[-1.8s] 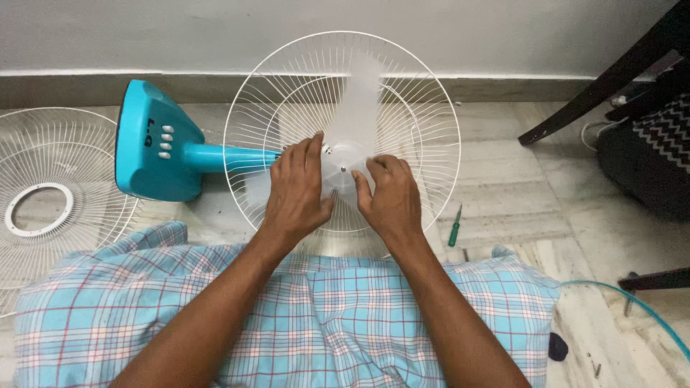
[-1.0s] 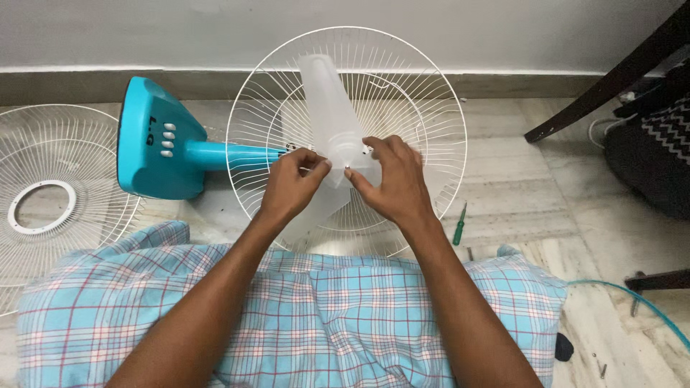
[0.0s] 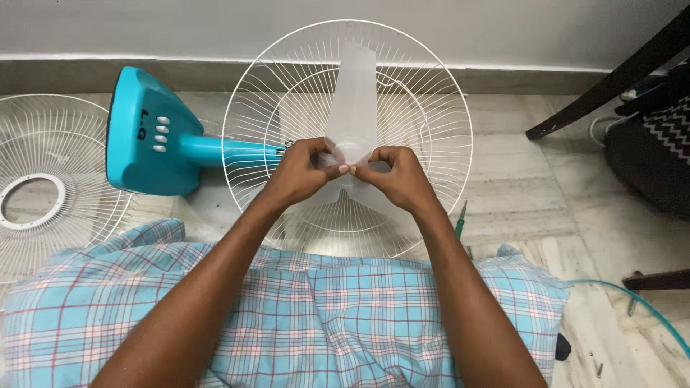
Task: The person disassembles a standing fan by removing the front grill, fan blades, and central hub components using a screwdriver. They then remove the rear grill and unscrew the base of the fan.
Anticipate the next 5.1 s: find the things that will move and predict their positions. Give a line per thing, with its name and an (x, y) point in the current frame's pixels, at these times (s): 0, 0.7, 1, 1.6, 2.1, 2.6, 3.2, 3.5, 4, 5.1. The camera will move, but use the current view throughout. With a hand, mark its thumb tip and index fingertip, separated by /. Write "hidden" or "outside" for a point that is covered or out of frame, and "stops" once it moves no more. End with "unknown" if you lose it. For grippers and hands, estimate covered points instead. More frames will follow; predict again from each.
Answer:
left hand: (347, 171)/(338, 158) (347, 169)/(341, 150) (342, 166)/(333, 148) (325, 149)/(258, 111) (332, 160)/(275, 128) (328, 156)/(309, 167) (316, 141)/(317, 146) (314, 135)/(302, 129) (334, 176)/(317, 189) (337, 168)/(325, 193)
right hand: (353, 169)/(361, 170) (352, 170)/(364, 175) (359, 169)/(363, 171) (347, 206)/(349, 194) (371, 172)/(379, 144) (365, 174)/(403, 126) (382, 163)/(385, 142) (381, 183)/(381, 183) (348, 207)/(346, 207) (372, 198)/(372, 197)

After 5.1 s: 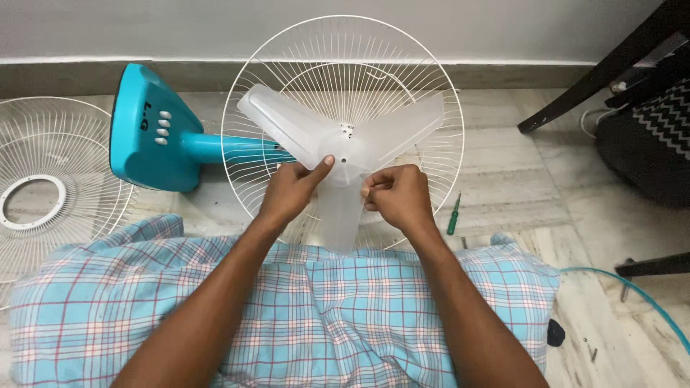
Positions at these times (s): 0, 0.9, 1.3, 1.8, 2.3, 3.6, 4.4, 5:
translucent three-blade fan propeller: (344, 160) (342, 160) (351, 159) (506, 123) outside outside outside outside
left hand: (331, 160)/(320, 186) (340, 143)/(334, 140) (358, 124)/(351, 98) (450, 147)/(359, 104) (689, 302)/(657, 263) outside/(595, 380) outside (553, 215)/(551, 201)
right hand: (366, 188)/(366, 187) (357, 168)/(363, 172) (359, 172)/(357, 173) (525, 150)/(515, 153) outside outside outside (599, 236)/(603, 231)

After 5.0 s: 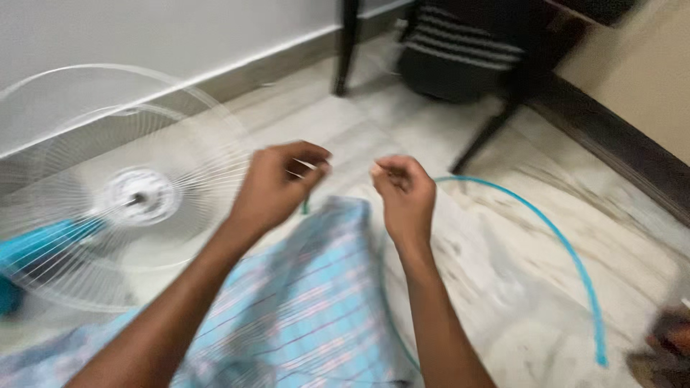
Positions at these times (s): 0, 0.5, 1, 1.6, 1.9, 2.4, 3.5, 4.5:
green-handled screwdriver: (305, 205) (305, 205) (305, 205) (305, 205) (305, 205) (318, 207) (225, 153) (199, 174)
turquoise fan body with white rear grill: (75, 228) (75, 228) (75, 228) (75, 228) (75, 228) (77, 220) (108, 200) (95, 203)
left hand: (325, 170)/(325, 158) (81, 233)/(69, 216) (161, 240)/(124, 191) (66, 209)/outside (41, 223)/outside (12, 232)/(8, 243) (64, 220)/(45, 224) (32, 229)/(34, 222)
right hand: (376, 170)/(380, 165) (147, 206)/(155, 187) (159, 197)/(156, 190) (277, 148)/(288, 151) (282, 181)/(287, 172) (312, 198)/(320, 195) (222, 152)/(223, 160) (194, 179)/(201, 177)

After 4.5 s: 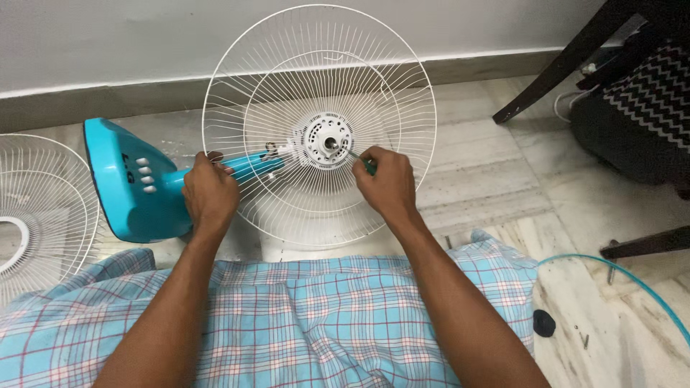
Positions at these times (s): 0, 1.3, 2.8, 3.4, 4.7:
green-handled screwdriver: (362, 161) (344, 125) (356, 162) (358, 142) (347, 150)
left hand: (219, 165)/(219, 158) (303, 180)/(300, 144) (301, 180)/(297, 144) (332, 159)/(303, 120) (330, 165)/(298, 116)
right hand: (357, 163)/(360, 163) (338, 129)/(339, 124) (352, 168)/(351, 168) (339, 151)/(343, 124) (334, 156)/(339, 133)

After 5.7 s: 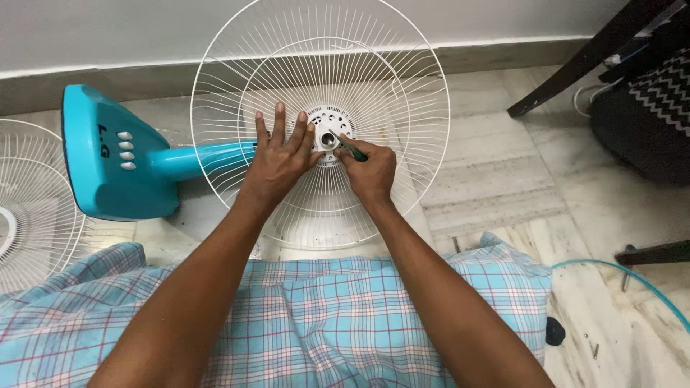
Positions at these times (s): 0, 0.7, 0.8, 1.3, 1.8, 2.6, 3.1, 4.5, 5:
green-handled screwdriver: (348, 147) (347, 148) (348, 149) (491, 112) (448, 187) hidden hidden hidden hidden
left hand: (322, 158)/(312, 128) (313, 154)/(311, 127) (313, 152)/(309, 127) (320, 153)/(305, 131) (332, 157)/(325, 123) (343, 149)/(333, 119) (342, 151)/(305, 149) (337, 150)/(304, 128) (342, 144)/(316, 137)
right hand: (335, 151)/(343, 136) (337, 153)/(340, 145) (336, 153)/(338, 144) (485, 116)/(475, 120) (440, 190)/(456, 181) (426, 131)/(435, 134) (434, 135)/(430, 142) (426, 144)/(427, 143) (430, 150)/(431, 146)

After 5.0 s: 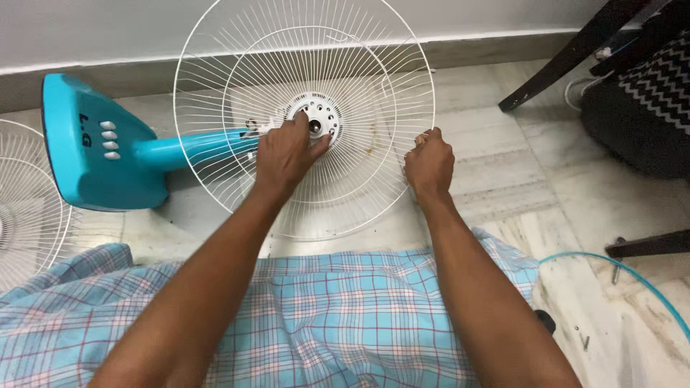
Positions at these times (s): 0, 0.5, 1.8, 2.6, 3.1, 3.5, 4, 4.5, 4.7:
left hand: (329, 139)/(302, 133) (332, 126)/(323, 149) (302, 132)/(304, 113) (281, 147)/(300, 126) (284, 152)/(308, 107) (292, 152)/(296, 117) (299, 157)/(308, 107) (294, 152)/(305, 109) (295, 149)/(302, 111)
right hand: (418, 145)/(419, 141) (415, 141)/(419, 142) (325, 151)/(327, 126) (321, 137)/(317, 106) (304, 140)/(326, 112) (322, 141)/(310, 109) (315, 141)/(326, 113) (327, 134)/(322, 115) (312, 149)/(319, 113)

